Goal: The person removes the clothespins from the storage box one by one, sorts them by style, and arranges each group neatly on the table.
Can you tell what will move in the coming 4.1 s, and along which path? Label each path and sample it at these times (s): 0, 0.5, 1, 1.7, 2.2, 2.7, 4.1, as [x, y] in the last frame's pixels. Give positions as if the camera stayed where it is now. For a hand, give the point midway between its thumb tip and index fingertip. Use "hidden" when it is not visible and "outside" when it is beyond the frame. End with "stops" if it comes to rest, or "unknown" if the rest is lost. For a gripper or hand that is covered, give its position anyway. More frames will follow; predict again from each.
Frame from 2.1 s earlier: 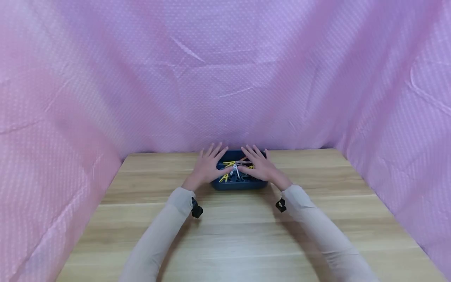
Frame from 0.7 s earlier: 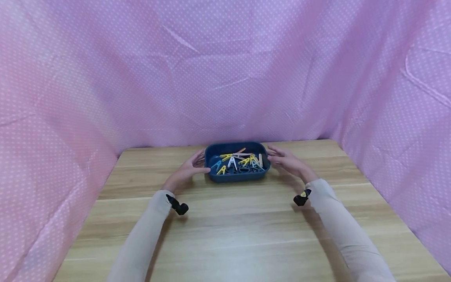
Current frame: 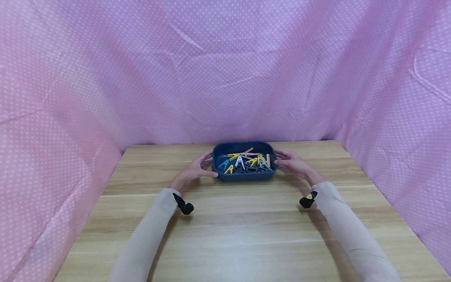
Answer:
dark blue storage box: [245, 161] [257, 163] stops
blue plastic clothespin: [224, 164] [224, 164] [224, 164] [224, 164] [224, 164] [245, 159] [244, 158]
left hand: [213, 162] [227, 163] [228, 163] [234, 160] [241, 166] [240, 168] [242, 163]
right hand: [274, 156] [288, 160] stops

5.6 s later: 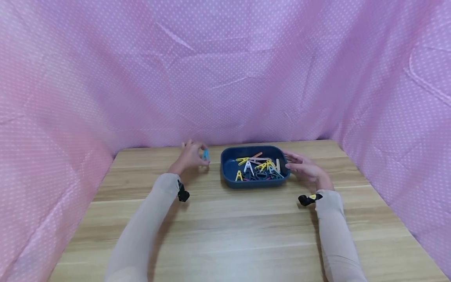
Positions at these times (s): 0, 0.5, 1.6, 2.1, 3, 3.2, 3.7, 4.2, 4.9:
yellow plastic clothespin: [239, 175] [239, 175] [239, 175] [239, 175] [239, 175] [242, 175] [242, 174] [242, 173] [239, 164]
left hand: [206, 157] [207, 159] [212, 154] [235, 160] [239, 175] [240, 173] [241, 173] [241, 174] [236, 165]

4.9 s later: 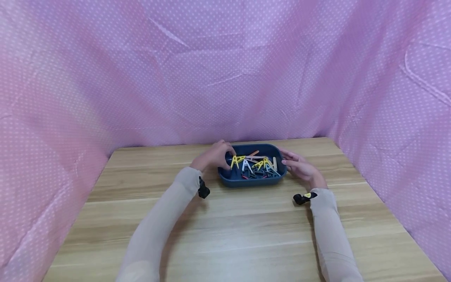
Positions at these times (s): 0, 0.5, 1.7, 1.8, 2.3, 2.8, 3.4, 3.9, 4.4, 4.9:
yellow plastic clothespin: [235, 162] [228, 156] [197, 153] [196, 154] [196, 157] stops
left hand: [231, 163] [225, 157] [193, 154] [192, 155] [191, 158] [191, 161] [192, 160] [194, 158] [213, 151] [235, 155]

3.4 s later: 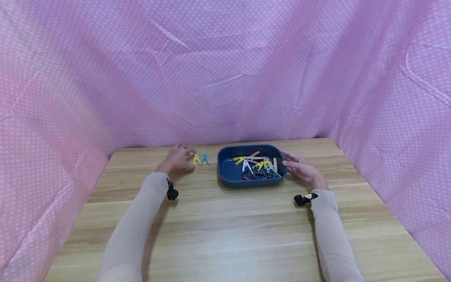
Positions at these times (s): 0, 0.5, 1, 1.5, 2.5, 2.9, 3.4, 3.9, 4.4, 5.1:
yellow plastic clothespin: [240, 160] [240, 160] [240, 160] [240, 160] [242, 159] [239, 164] [238, 167] [238, 168] [237, 164] [232, 156]
left hand: [192, 161] [195, 158] [213, 152] [235, 156] [243, 165] [241, 168] [240, 170] [239, 170] [238, 166] [233, 157]

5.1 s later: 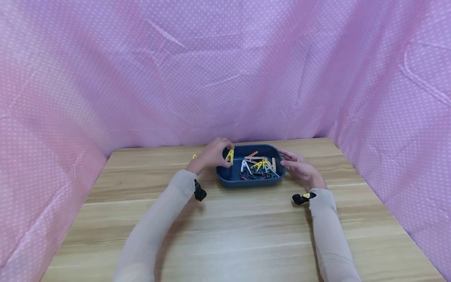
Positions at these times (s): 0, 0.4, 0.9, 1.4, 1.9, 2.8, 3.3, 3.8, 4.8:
yellow plastic clothespin: [230, 156] [217, 150] [198, 150] [188, 154] [187, 159] stops
left hand: [231, 157] [218, 151] [198, 152] [187, 156] [186, 161] [187, 160] [189, 158] [212, 154] [254, 160]

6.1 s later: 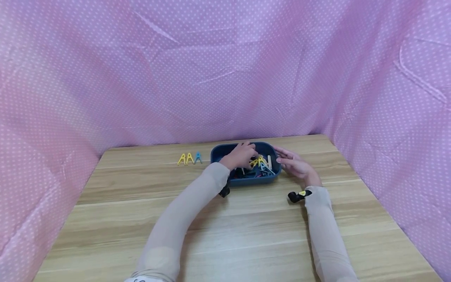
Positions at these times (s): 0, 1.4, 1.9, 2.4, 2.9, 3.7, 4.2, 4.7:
yellow plastic clothespin: [254, 163] [254, 163] [249, 165] [250, 165] [250, 159] [232, 150] [202, 147] [181, 151]
left hand: [255, 165] [255, 165] [250, 166] [250, 166] [250, 160] [232, 149] [200, 147] [178, 152]

